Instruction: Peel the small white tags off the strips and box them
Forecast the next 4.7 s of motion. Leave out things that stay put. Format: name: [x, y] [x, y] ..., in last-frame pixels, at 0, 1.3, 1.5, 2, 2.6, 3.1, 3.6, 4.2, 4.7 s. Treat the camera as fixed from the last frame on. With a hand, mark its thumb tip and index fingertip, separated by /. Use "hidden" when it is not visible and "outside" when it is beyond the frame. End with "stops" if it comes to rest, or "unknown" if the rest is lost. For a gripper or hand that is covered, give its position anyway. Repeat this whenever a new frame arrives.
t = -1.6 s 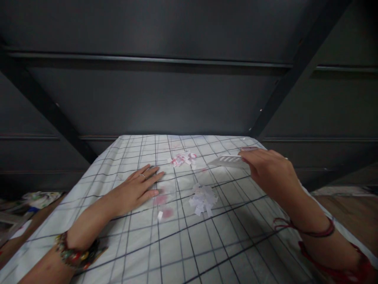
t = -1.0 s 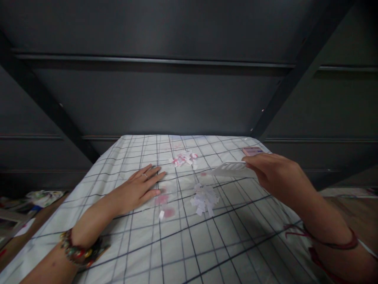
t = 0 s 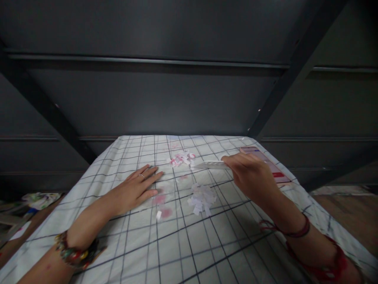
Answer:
right hand: [236, 163]/[223, 165] [232, 166]/[218, 168] [231, 167]/[217, 170] [235, 169]/[219, 172] [239, 161]/[225, 163] [244, 163]/[228, 167] [233, 161]/[220, 164] [230, 163]/[217, 164] [230, 163]/[216, 164]

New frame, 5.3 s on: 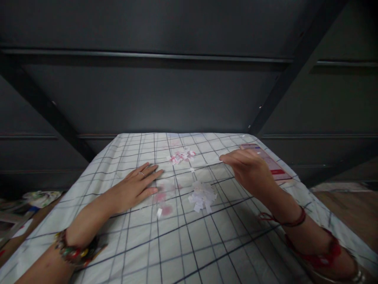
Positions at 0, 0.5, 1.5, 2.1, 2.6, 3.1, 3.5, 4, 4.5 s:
translucent slotted plastic scraper: [211, 164] [211, 162] [213, 168] [219, 190] [227, 201] [238, 203] [245, 208] [239, 233] outside
large pile of white tags: [202, 196] [202, 196] [202, 196] [209, 207] [218, 219] [222, 221] [229, 224] [233, 250] hidden
right hand: [237, 161]/[222, 163] [234, 159]/[220, 162] [236, 162]/[224, 168] [240, 173]/[228, 184] [247, 178]/[237, 191] [272, 194]/[250, 205] [289, 212]/[260, 210] [283, 233]/[253, 237] unknown

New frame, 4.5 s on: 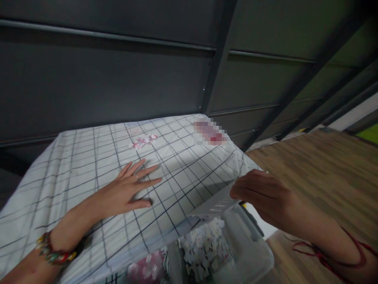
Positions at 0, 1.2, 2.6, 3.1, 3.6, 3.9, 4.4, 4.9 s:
translucent slotted plastic scraper: [217, 204] [219, 209] [116, 174] [121, 191] [156, 163] [126, 200] [82, 265] [82, 260]
small pile of peeled pink and clear strips: [134, 185] [134, 185] [134, 185] [137, 192] [147, 197] [145, 199] [125, 243] [126, 245]
left hand: [150, 202]/[162, 181] [145, 195]/[152, 170] [99, 171]/[98, 160] [100, 171]/[100, 160] [128, 199]/[133, 168] [114, 217]/[128, 173] [100, 232]/[125, 178] [91, 234]/[115, 176]
right hand: [242, 193]/[229, 200] [249, 200]/[230, 203] [140, 163]/[134, 170] [138, 167]/[129, 180] [170, 160]/[168, 166] [153, 198]/[141, 203] [123, 255]/[115, 268] [109, 250]/[107, 250]

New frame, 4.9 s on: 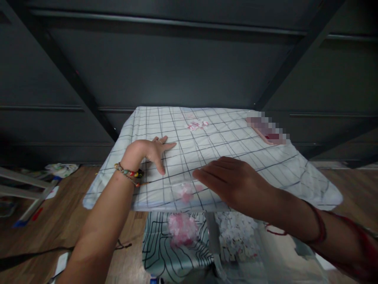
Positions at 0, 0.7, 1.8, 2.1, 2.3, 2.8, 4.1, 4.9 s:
translucent slotted plastic scraper: [184, 179] [210, 178] [225, 143] [224, 116] [216, 111] [204, 108] [227, 119] [227, 120]
small pile of peeled pink and clear strips: [185, 194] [193, 201] hidden hidden hidden hidden hidden hidden
left hand: [162, 177]/[175, 144] [169, 179]/[180, 145] [188, 155]/[185, 137] [189, 146]/[185, 132] [187, 144]/[182, 132] [185, 144]/[181, 134] [184, 144]/[181, 135] [188, 135]/[180, 127]
right hand: [206, 179]/[197, 181] [246, 179]/[225, 178] [244, 137]/[233, 138] [241, 112]/[230, 109] [231, 111]/[219, 108] [217, 106]/[207, 106] [247, 119]/[232, 117] [246, 117]/[232, 118]

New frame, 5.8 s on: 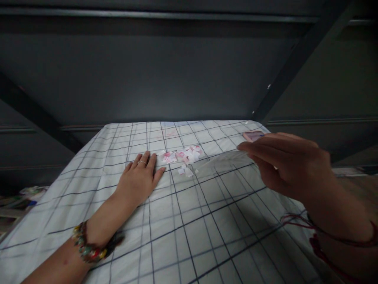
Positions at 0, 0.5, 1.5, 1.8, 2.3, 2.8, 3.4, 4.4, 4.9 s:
translucent slotted plastic scraper: [223, 162] [222, 164] [220, 167] [215, 161] [210, 165] [212, 172] [211, 186] [208, 182] [209, 171]
right hand: [255, 153]/[234, 153] [256, 154]/[236, 158] [255, 160]/[232, 162] [250, 161]/[227, 164] [246, 161]/[224, 167] [244, 165]/[225, 171] [248, 177]/[228, 186] [242, 181]/[220, 186] [240, 169]/[218, 174]

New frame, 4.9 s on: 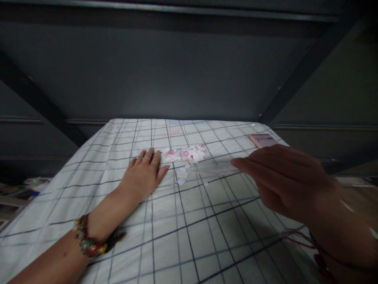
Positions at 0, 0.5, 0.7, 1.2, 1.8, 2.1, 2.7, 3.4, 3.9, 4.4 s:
translucent slotted plastic scraper: [217, 170] [213, 166] [214, 169] [214, 164] [216, 164] [216, 170] [218, 171] [223, 167] [227, 157] [224, 158]
small cluster of white tags: [182, 174] [188, 180] [190, 179] [201, 181] stops
right hand: [252, 169]/[228, 173] [245, 160]/[226, 170] [250, 159]/[231, 170] [246, 154]/[229, 163] [253, 154]/[231, 162] [249, 159]/[229, 168] [255, 159]/[235, 169] [258, 158]/[234, 166] [262, 152]/[241, 158] [263, 150]/[241, 157]

